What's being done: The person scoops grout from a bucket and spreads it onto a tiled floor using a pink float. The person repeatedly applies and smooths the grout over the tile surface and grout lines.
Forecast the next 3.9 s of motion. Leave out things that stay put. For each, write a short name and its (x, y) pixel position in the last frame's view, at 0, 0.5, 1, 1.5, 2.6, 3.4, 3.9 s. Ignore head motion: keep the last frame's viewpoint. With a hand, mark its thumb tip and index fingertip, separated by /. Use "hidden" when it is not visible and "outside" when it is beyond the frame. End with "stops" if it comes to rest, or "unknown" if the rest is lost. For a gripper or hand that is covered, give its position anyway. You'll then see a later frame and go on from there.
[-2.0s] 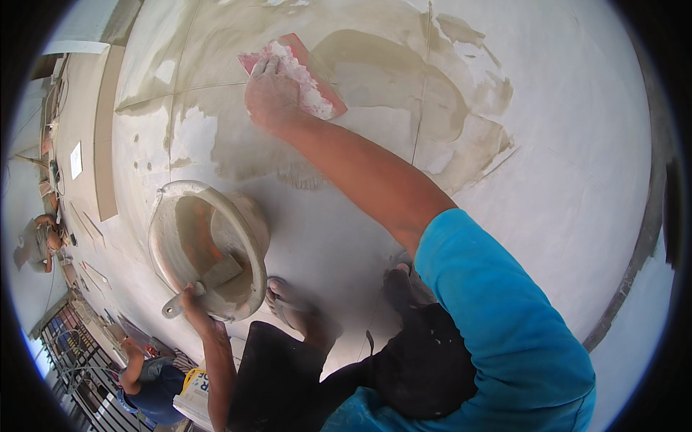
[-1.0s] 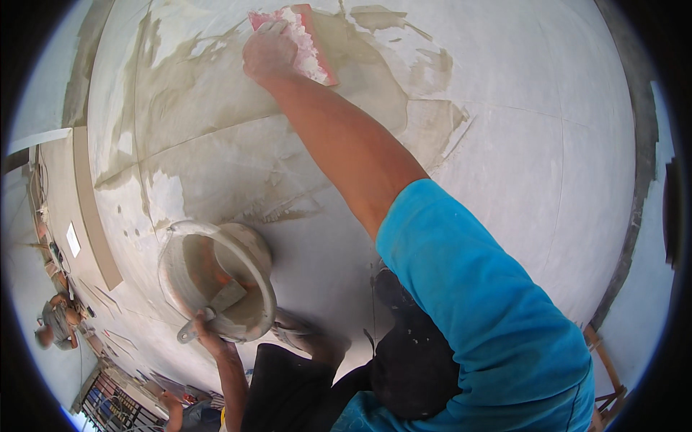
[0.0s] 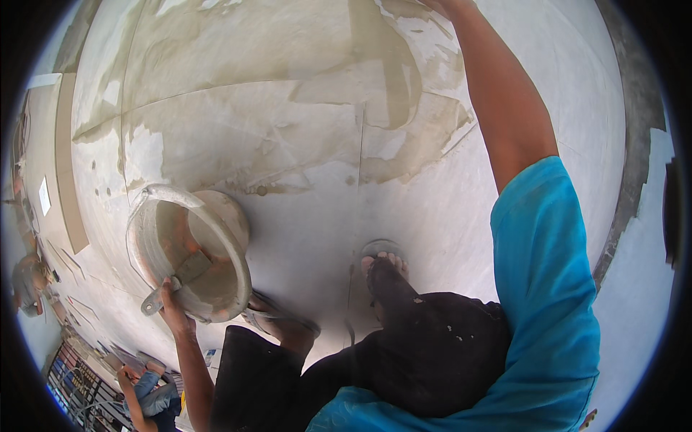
pink grout float: (330, 29) (337, 38) (427, 8) (396, 77) (444, 134) (399, 39) (350, 126)
grout-coated bucket: (190, 254) (183, 247) (186, 236) (189, 245) (192, 245) (192, 247) (185, 251)
putty knife: (174, 284) (166, 281) (172, 266) (171, 276) (170, 273) (169, 275) (167, 280)
left hand: (166, 281)/(166, 273) (158, 276)/(159, 268) (160, 259)/(159, 250) (164, 271)/(163, 264) (161, 269)/(160, 260) (161, 270)/(161, 262) (161, 275)/(159, 271)
right hand: outside (371, 37)/(352, 31) (461, 30)/(454, 19) (426, 88)/(420, 83) (454, 136)/(458, 123) (414, 38)/(421, 36) (383, 116)/(358, 115)

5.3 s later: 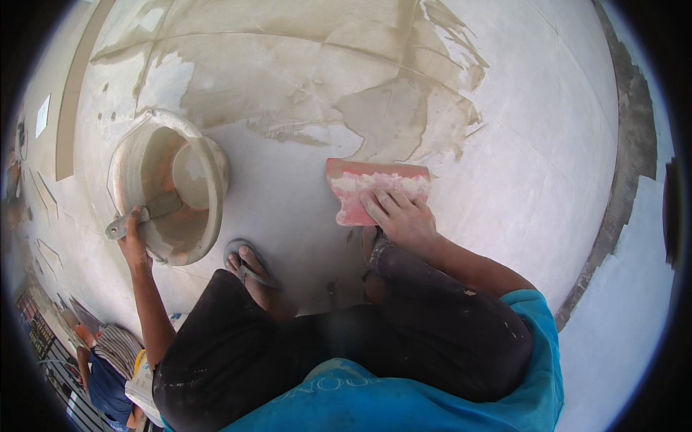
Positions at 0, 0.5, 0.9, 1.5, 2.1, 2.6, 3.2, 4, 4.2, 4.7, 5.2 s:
pink grout float: (375, 189) (359, 164) (358, 195) (383, 187) (380, 167) (373, 137) (419, 207) (388, 87) (457, 117) (395, 68) (390, 79)
left hand: (135, 210)/(131, 205) (132, 209)/(132, 205) (133, 210)/(131, 206) (132, 211)/(130, 207) (99, 207)/(74, 208) (89, 206)/(83, 196) (90, 229)/(91, 221) (95, 243)/(105, 236) (98, 248)/(108, 238) (116, 283)/(126, 272) (117, 322)/(119, 310)
right hand: (383, 215)/(371, 194) (358, 189)/(350, 159) (354, 223)/(344, 196) (380, 215)/(373, 186) (373, 195)/(370, 170) (370, 164)/(356, 141) (424, 229)/(409, 213) (415, 110)/(389, 99) (478, 139)/(459, 126) (424, 81)/(397, 77) (419, 83)/(392, 86)

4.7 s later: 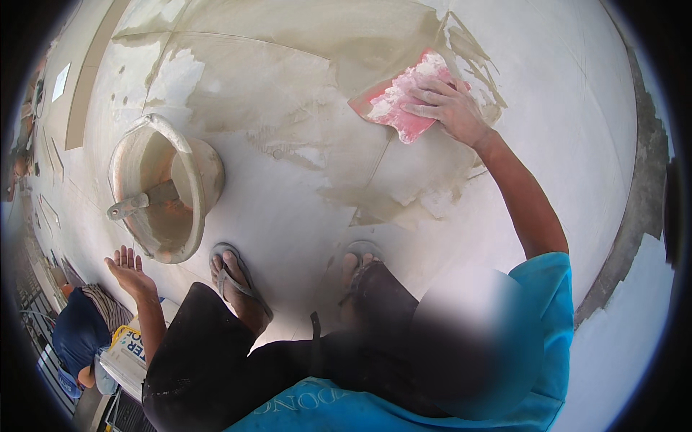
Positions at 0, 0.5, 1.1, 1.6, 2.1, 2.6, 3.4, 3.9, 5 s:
pink grout float: (405, 96) (397, 109) (414, 14) (354, 9) (319, 148) (296, 90) (361, 24) (278, 47) (423, 67)
grout-coated bucket: (164, 189) (164, 189) (164, 190) (165, 188) (132, 175) (115, 179) (113, 181) (112, 183) (119, 181)
putty knife: (143, 201) (143, 201) (141, 202) (137, 198) (120, 205) (115, 218) stops
left hand: (106, 260)/(117, 250) (100, 298)/(104, 287) (134, 220)/(136, 214) (140, 202)/(139, 199) (116, 210)/(119, 206) (109, 220)/(114, 215) (113, 223)/(117, 219) (113, 223)/(117, 220) (116, 218)/(122, 215)
right hand: (433, 114)/(406, 106) (427, 116)/(398, 116) (419, 6)/outside (346, 1)/(353, 1) (352, 168)/(318, 152) (315, 111)/(287, 97) (362, 7)/(363, 8) (302, 53)/(268, 47) (432, 60)/(439, 50)

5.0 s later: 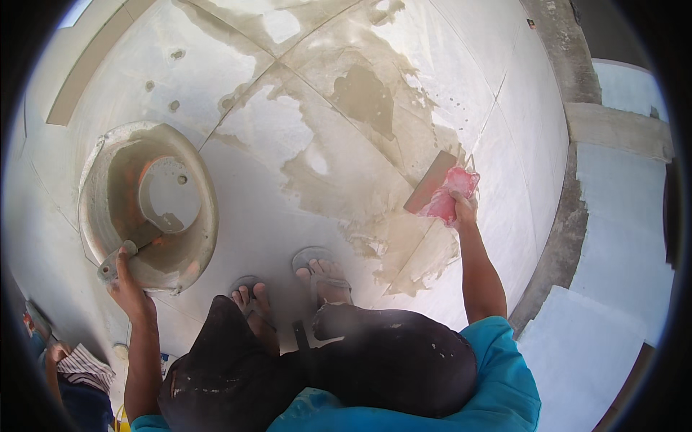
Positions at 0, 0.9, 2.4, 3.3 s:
pink grout float: (442, 189) (385, 81) (340, 52) (353, 31)
left hand: (120, 249)/(120, 243) (116, 260)/(115, 256) (204, 213)/(204, 232) (207, 229)/(212, 248)
right hand: (452, 189)/(456, 181) (393, 86)/(393, 76) (365, 65)/(342, 51) (378, 40)/(356, 32)

